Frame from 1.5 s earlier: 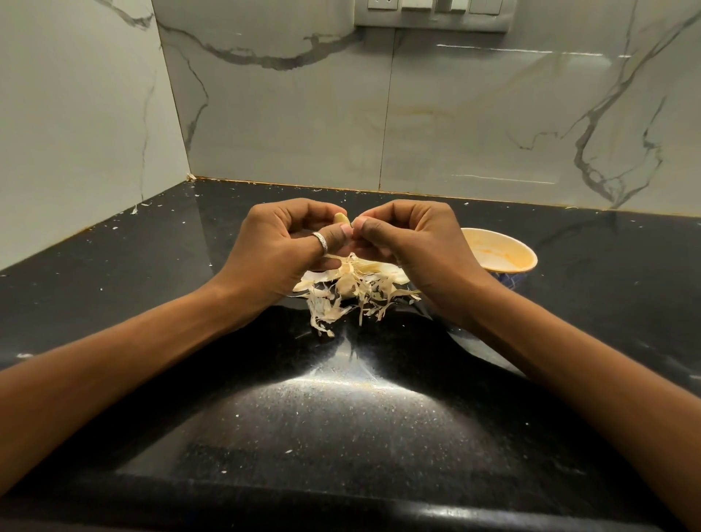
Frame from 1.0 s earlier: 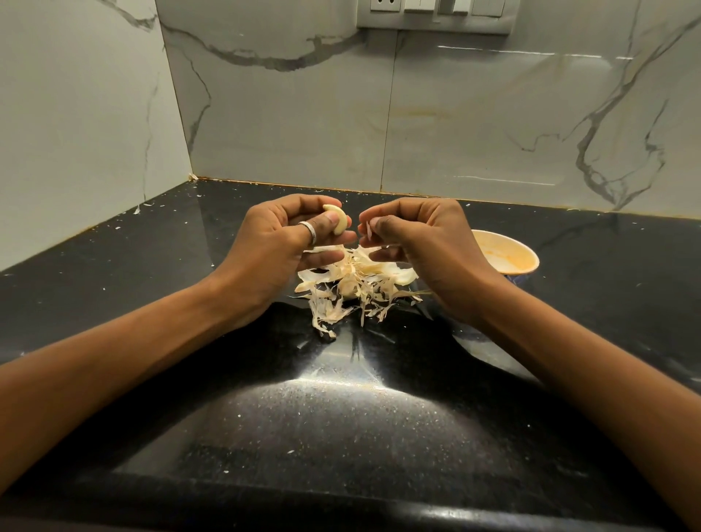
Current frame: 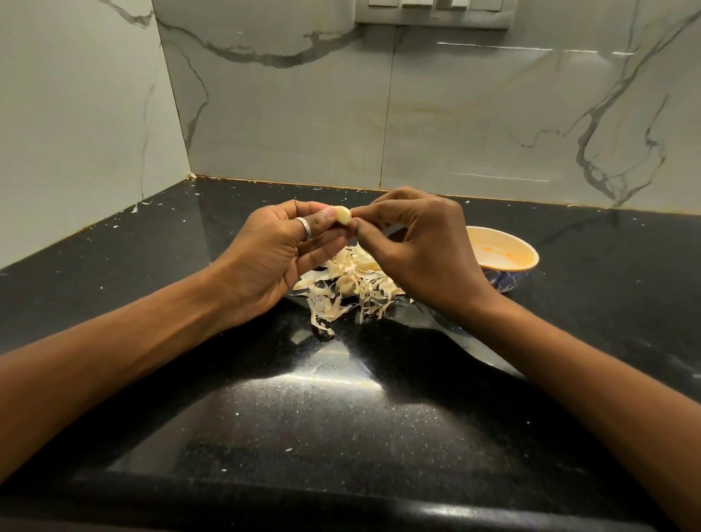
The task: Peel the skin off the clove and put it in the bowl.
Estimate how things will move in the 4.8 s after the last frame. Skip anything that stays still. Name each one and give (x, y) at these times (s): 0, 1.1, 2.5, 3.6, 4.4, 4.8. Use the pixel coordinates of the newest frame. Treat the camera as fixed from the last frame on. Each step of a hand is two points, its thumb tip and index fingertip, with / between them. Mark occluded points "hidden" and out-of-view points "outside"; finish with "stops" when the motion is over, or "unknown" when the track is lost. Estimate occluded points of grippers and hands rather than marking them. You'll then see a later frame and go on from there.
pale garlic clove: (341, 215) (338, 214) (336, 223) (338, 238) (353, 227) (350, 216)
left hand: (332, 213)/(339, 212) (330, 202)/(339, 211) (340, 231)/(337, 197) (345, 233)/(349, 218) (354, 239)/(354, 185) (354, 233)/(349, 201)
right hand: (355, 221)/(352, 208) (356, 219)/(349, 210) (353, 224)/(345, 221) (352, 230)/(349, 234) (372, 217)/(365, 230) (377, 212)/(373, 221)

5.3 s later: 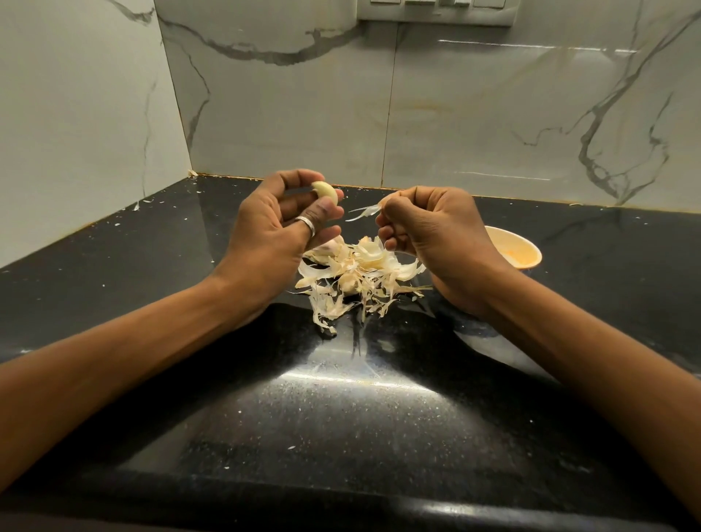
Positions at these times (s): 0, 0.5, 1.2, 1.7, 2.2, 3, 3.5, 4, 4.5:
pale garlic clove: (325, 193) (332, 202) (352, 216) (356, 224) (357, 230) (356, 227) (357, 219) (349, 211) (353, 216)
left hand: (330, 202)/(325, 181) (330, 210)/(336, 187) (346, 227)/(362, 196) (349, 235)/(366, 201) (344, 241)/(368, 203) (351, 236)/(367, 196) (349, 235)/(366, 203) (344, 223)/(354, 194) (350, 237)/(361, 202)
right hand: (383, 208)/(379, 217) (385, 213)/(379, 223) (371, 211)/(366, 216) (373, 213)/(368, 222) (377, 220)/(370, 225) (376, 223)/(371, 228) (376, 223)/(372, 233) (369, 219)/(371, 203) (364, 221)/(363, 204)

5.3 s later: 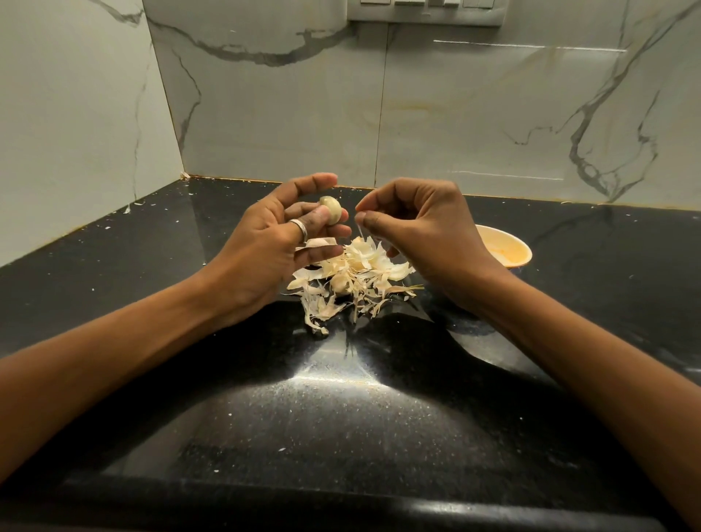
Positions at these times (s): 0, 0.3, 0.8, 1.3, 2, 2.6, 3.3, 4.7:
pale garlic clove: (330, 210) (328, 208) (332, 213) (335, 214) (336, 219) (335, 220) (336, 226) (342, 226)
left hand: (326, 212)/(337, 183) (319, 206)/(336, 192) (323, 198)/(333, 199) (324, 203)/(333, 202) (329, 210)/(340, 210) (328, 210)/(338, 211) (330, 214)/(340, 221) (338, 215)/(344, 214)
right hand: (364, 216)/(362, 214) (366, 213)/(358, 208) (346, 225)/(342, 218) (347, 220)/(342, 215) (357, 209)/(360, 216) (346, 222)/(345, 224) (344, 223)/(346, 225) (352, 221)/(360, 225)

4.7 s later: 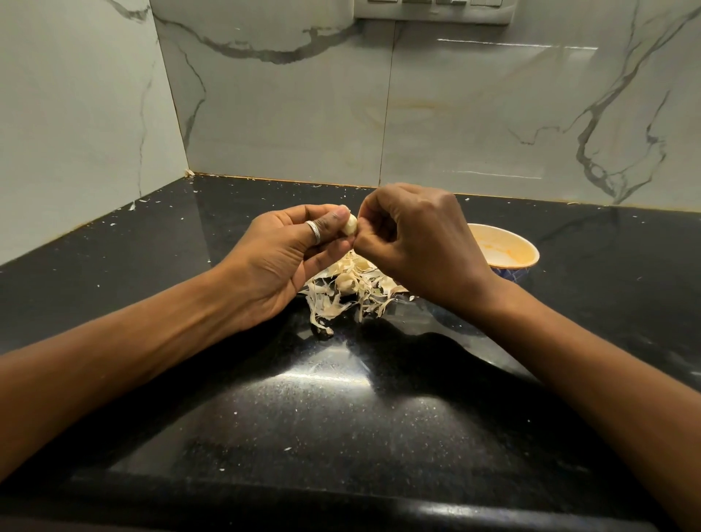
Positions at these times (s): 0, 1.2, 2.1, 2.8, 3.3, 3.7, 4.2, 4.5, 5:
left hand: (344, 214)/(350, 212) (339, 207)/(345, 207) (336, 205)/(344, 202) (337, 207)/(344, 203) (338, 209)/(350, 195) (347, 225)/(351, 206) (353, 232)/(357, 215) stops
right hand: (358, 220)/(366, 223) (358, 219)/(351, 221) (351, 219)/(353, 218) (361, 217)/(354, 219) (376, 199)/(378, 219) (367, 211)/(372, 211) (356, 216)/(358, 219) (356, 218)/(357, 223) (356, 221)/(358, 224)

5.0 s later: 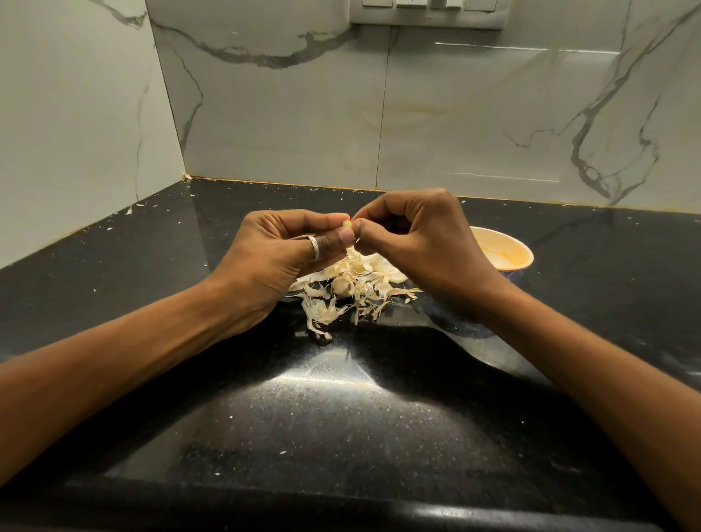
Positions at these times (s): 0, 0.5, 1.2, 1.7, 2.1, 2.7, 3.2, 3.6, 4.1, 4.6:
pale garlic clove: (347, 229) (349, 229) (352, 229) (341, 220) (334, 219) (337, 223) (338, 218) (337, 216) (345, 221) (351, 229)
left hand: (348, 239)/(351, 221) (349, 239)/(353, 223) (348, 235)/(352, 221) (329, 216)/(338, 207) (318, 214)/(334, 203) (331, 216)/(338, 202) (334, 213)/(336, 196) (328, 216)/(334, 201) (343, 230)/(348, 203) (352, 241)/(347, 189)
right hand: (352, 225)/(353, 228) (353, 226)/(357, 229) (362, 225)/(362, 232) (362, 228)/(367, 233) (373, 209)/(377, 226) (344, 237)/(358, 232) (340, 253)/(355, 203) (354, 239)/(360, 204) (360, 221)/(360, 223) (365, 224)/(360, 233)

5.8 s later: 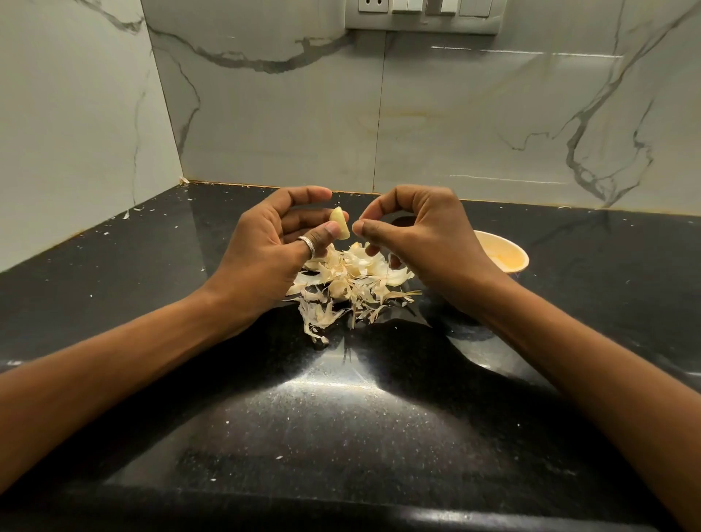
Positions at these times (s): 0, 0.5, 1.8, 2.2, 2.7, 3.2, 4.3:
pale garlic clove: (340, 223) (341, 217) (470, 256) (458, 259) hidden hidden hidden
left hand: (336, 229)/(328, 195) (338, 221)/(336, 200) (339, 235)/(350, 225) (359, 246)/(340, 253) (323, 220)/(336, 207) (342, 241)/(347, 221) (325, 289)/(339, 270)
right hand: (357, 222)/(366, 228) (338, 234)/(343, 201) (472, 248)/(459, 252) (444, 202)/(447, 208) (360, 197)/(360, 207) (359, 257)/(353, 251) (344, 295)/(336, 281)

